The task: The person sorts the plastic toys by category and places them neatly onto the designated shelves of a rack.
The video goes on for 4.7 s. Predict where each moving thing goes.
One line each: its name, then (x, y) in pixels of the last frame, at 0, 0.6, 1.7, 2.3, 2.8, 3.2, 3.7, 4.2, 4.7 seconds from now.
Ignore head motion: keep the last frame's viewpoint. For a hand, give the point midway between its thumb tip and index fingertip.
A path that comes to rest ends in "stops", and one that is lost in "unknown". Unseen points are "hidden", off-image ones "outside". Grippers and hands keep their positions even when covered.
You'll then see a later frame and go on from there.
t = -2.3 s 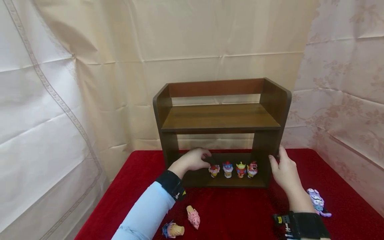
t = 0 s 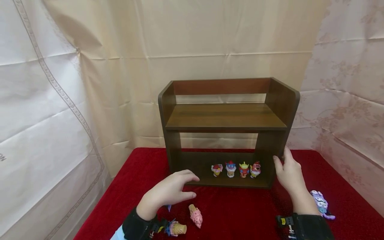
pink ice cream cone figurine: (196, 215) (196, 215) (198, 218) (199, 217) (198, 210) (200, 204) (202, 196) (203, 185) (203, 172)
left hand: (198, 189) (205, 204) (200, 221) (200, 222) (200, 215) (203, 207) (206, 198) (206, 187) (207, 174)

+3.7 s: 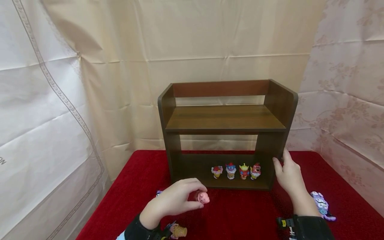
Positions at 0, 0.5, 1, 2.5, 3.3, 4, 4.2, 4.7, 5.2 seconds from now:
pink ice cream cone figurine: (202, 197) (203, 186) (203, 174) (201, 168) stops
left hand: (206, 200) (206, 188) (207, 175) (203, 170) stops

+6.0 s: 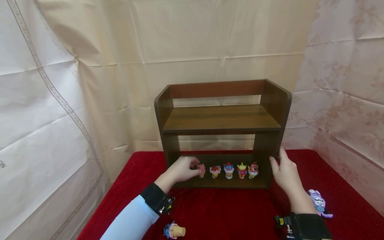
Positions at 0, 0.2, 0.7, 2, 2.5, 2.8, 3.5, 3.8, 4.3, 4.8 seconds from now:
left hand: (201, 167) (201, 172) (197, 188) (178, 218) (179, 221) (179, 220) (174, 231) (175, 230) (177, 230) (179, 231)

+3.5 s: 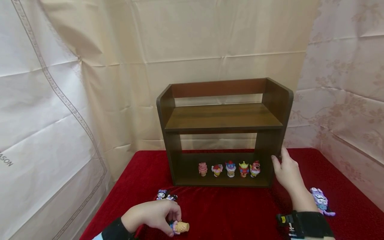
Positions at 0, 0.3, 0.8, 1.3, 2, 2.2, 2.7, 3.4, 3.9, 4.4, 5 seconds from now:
blue Stitch ice cream cone figurine: (179, 227) (180, 225) (181, 225) (183, 226) (185, 222) (187, 221) (190, 213) (192, 178) (190, 165) (191, 165) (193, 169)
left hand: (176, 228) (177, 227) (180, 227) (182, 229) (187, 223) (188, 222) (192, 214) (193, 180) (192, 167) stops

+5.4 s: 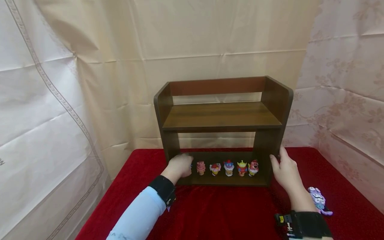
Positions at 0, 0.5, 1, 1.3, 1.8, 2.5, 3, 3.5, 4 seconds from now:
left hand: (191, 166) (190, 168) (190, 169) (194, 165) (197, 161) (185, 173) (172, 183) (165, 186) (163, 192)

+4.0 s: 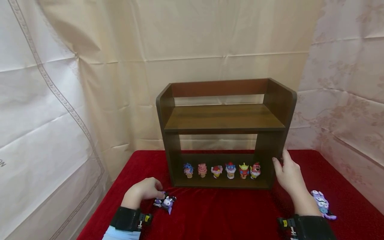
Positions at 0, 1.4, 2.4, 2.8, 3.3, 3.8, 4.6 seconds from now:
purple and black Kuromi figurine with striped bow: (160, 199) (166, 192) (182, 178) (189, 169) (205, 153) (224, 128) (241, 104)
left hand: (164, 195) (171, 193) (186, 178) (194, 169) (208, 152) (226, 127) (244, 104)

